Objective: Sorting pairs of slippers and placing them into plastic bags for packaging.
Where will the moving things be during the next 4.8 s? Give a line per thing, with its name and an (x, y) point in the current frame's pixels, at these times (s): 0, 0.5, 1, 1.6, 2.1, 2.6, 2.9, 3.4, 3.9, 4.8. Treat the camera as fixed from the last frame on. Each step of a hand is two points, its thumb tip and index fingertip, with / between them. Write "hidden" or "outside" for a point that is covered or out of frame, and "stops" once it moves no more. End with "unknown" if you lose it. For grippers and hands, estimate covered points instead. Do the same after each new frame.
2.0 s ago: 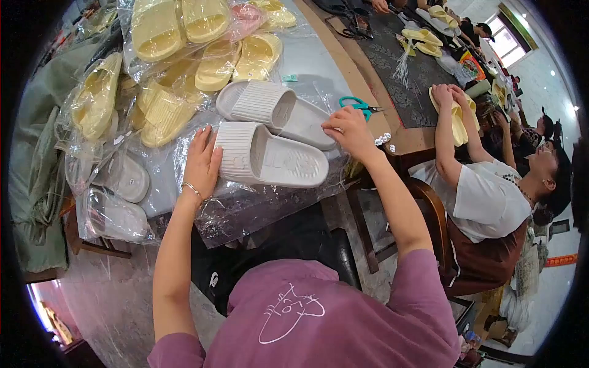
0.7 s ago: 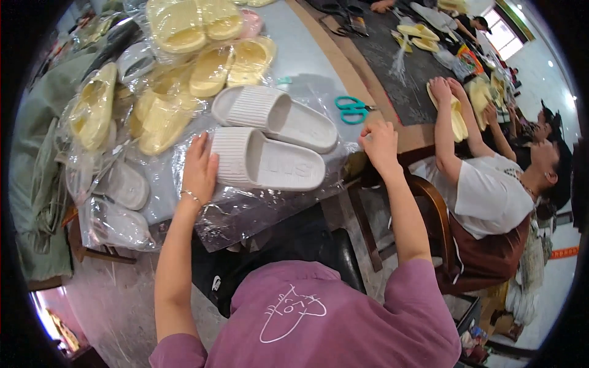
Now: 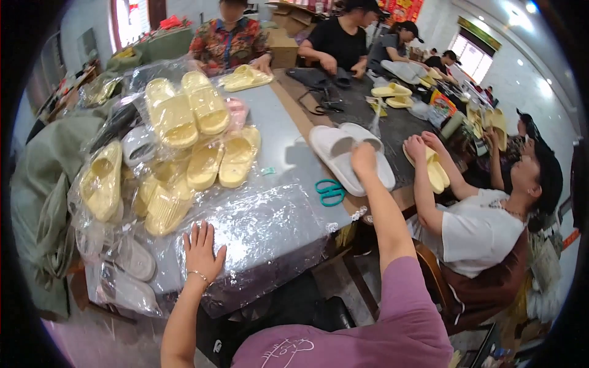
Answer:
pair of yellow slippers: (224, 159) (224, 159) (222, 158) (246, 206) (247, 232) (255, 238) (365, 213) (266, 231) (257, 225) (258, 215)
clear plastic bag: (225, 160) (225, 160) (225, 158) (255, 192) (251, 229) (251, 235) (255, 238) (239, 239) (233, 247) (233, 247)
left hand: (224, 247)/(209, 226) (229, 243)/(215, 221) (231, 246)/(216, 220) (198, 212)/(204, 207) (204, 220)/(200, 221) (191, 221)/(199, 227) (188, 223)/(197, 227) (191, 224)/(193, 226) (205, 278)/(198, 263) (211, 240)/(199, 218)
right hand: (354, 150)/(359, 150) (350, 143)/(356, 136) (231, 123)/(223, 125) (316, 102)/(279, 111) (287, 221)/(277, 207) (270, 236)/(257, 226) (378, 208)/(375, 197) (273, 220)/(278, 212) (270, 213)/(265, 198) (263, 213)/(263, 204)

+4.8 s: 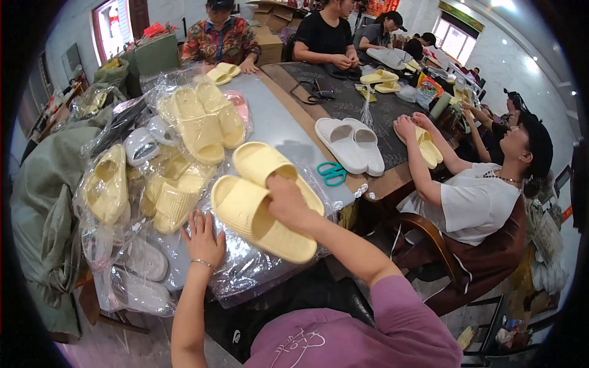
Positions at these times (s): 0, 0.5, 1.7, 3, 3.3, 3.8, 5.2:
pair of yellow slippers: (267, 200) (282, 208) (270, 197) (278, 193) (346, 149) stops
stack of clear plastic bags: (267, 244) (267, 244) (267, 244) (267, 244) (267, 244) (259, 221) (250, 181)
clear plastic bag: (258, 235) (258, 235) (207, 226) (237, 217) (237, 217) (253, 214) (246, 177)
left hand: (221, 233)/(207, 213) (203, 250)/(185, 232) (194, 205)/(178, 202) (241, 283)/(220, 244) (234, 286)/(221, 255) (200, 236)/(184, 227) (192, 212)/(195, 215)
right hand: (271, 199)/(270, 190) (269, 206)/(276, 194) (281, 185)/(279, 172) (281, 186)/(283, 181) (341, 140)/(346, 136) (316, 201)/(323, 183) (325, 172)/(324, 163)

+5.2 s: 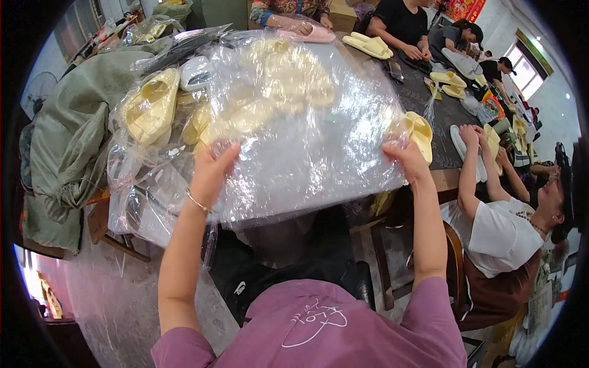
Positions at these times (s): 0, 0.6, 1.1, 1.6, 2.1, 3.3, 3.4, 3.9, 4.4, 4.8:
pair of yellow slippers: (294, 78) (294, 78) (290, 73) (327, 100) (307, 148) (294, 161) (295, 161) (346, 147) (349, 121) (341, 152)
stack of clear plastic bags: (308, 133) (300, 176) (301, 170) (297, 178) (305, 174) stops
clear plastic bag: (306, 129) (298, 170) (299, 167) (295, 174) hidden hidden hidden hidden hidden hidden
clear plastic bag: (294, 75) (294, 75) (290, 67) (325, 100) (312, 152) (317, 157) (318, 157) (306, 152) (291, 159) (291, 159)
left hand: (239, 149)/(240, 153) (245, 190)/(246, 195) (247, 187)/(247, 192) (249, 170)/(248, 175) (264, 178)/(247, 149) (251, 177)/(243, 157) (250, 180)/(243, 157) (265, 176)/(255, 152) (267, 176)/(252, 150) (265, 178)/(250, 152)
right hand: (384, 149)/(384, 140) (328, 88)/(343, 89) (321, 57)/(317, 62) (370, 134)/(365, 126) (358, 137)/(363, 135) (296, 165)/(289, 149) (298, 164)/(292, 152) (355, 141)/(348, 131) (375, 126)/(371, 116) (343, 146)/(348, 142)

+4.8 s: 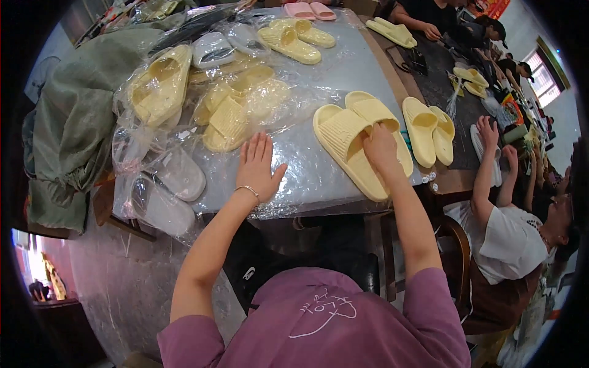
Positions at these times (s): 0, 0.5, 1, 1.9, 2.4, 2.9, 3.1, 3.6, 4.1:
pair of yellow slippers: (363, 143) (359, 141) (314, 150) (426, 125) stops
pair of yellow slippers: (237, 107) (237, 107) (237, 107) (237, 107) (225, 109) (215, 99) (213, 38) (356, 126) (348, 157)
clear plastic bag: (313, 152) (257, 145) (317, 147) (317, 147) (317, 147) (317, 147) (317, 147) hidden hidden
clear plastic bag: (237, 107) (237, 107) (237, 107) (237, 107) (232, 109) (229, 102) (244, 52) (347, 136) (334, 153)
left hand: (282, 164)/(267, 136) (261, 93)/(254, 84) (264, 175)/(263, 153) (268, 179)/(268, 157) (273, 178)/(271, 155) (274, 175)/(274, 154) (273, 175)/(273, 154) (268, 153)/(254, 135) (261, 154)/(256, 134)
right hand: (365, 135)/(370, 132) (361, 134)/(369, 128) (320, 149)/(325, 144) (430, 111)/(438, 108) (274, 88)/(290, 85) (263, 67)/(275, 65) (290, 4)/outside (390, 123)/(391, 99) (386, 148)/(368, 141)

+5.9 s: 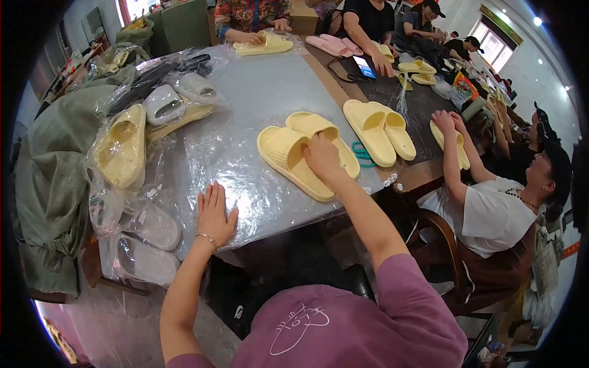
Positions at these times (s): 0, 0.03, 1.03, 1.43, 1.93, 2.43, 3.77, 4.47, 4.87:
pair of yellow slippers: (307, 155) (309, 154) (258, 167) (275, 165) (372, 100) (369, 114) (367, 125) stops
pair of yellow slippers: (121, 146) (121, 146) (121, 146) (121, 146) (121, 146) (121, 152) (252, 170) stops
clear plastic bag: (119, 148) (119, 148) (119, 148) (119, 148) (119, 148) (121, 156) (260, 170) stops
right hand: (297, 153)/(307, 148) (301, 151)/(311, 145) (265, 166)/(270, 160) (272, 156)/(281, 151) (375, 95)/(383, 96) (364, 110)/(375, 103) (370, 129)/(374, 120) (492, 349)/(537, 328) (305, 141)/(318, 143)

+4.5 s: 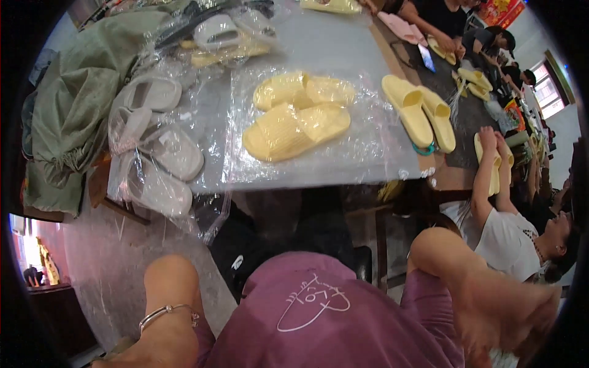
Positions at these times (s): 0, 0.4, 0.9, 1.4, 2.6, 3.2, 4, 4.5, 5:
pair of yellow slippers: (298, 115) (298, 115) (298, 115) (298, 115) (350, 87) (352, 128) (303, 124) (409, 87) (436, 110)
clear plastic bag: (306, 120) (311, 123) (316, 126) (316, 126) (304, 124) (282, 125) (297, 132) stops
left hand: (179, 305)/(176, 283) (247, 133)/(243, 111) (251, 144)/(244, 122) (254, 147)/(248, 123) (264, 127)/(261, 105) (259, 97)/(242, 84) (247, 146)/(240, 121) (241, 149)/(231, 125) (260, 150)/(252, 121)

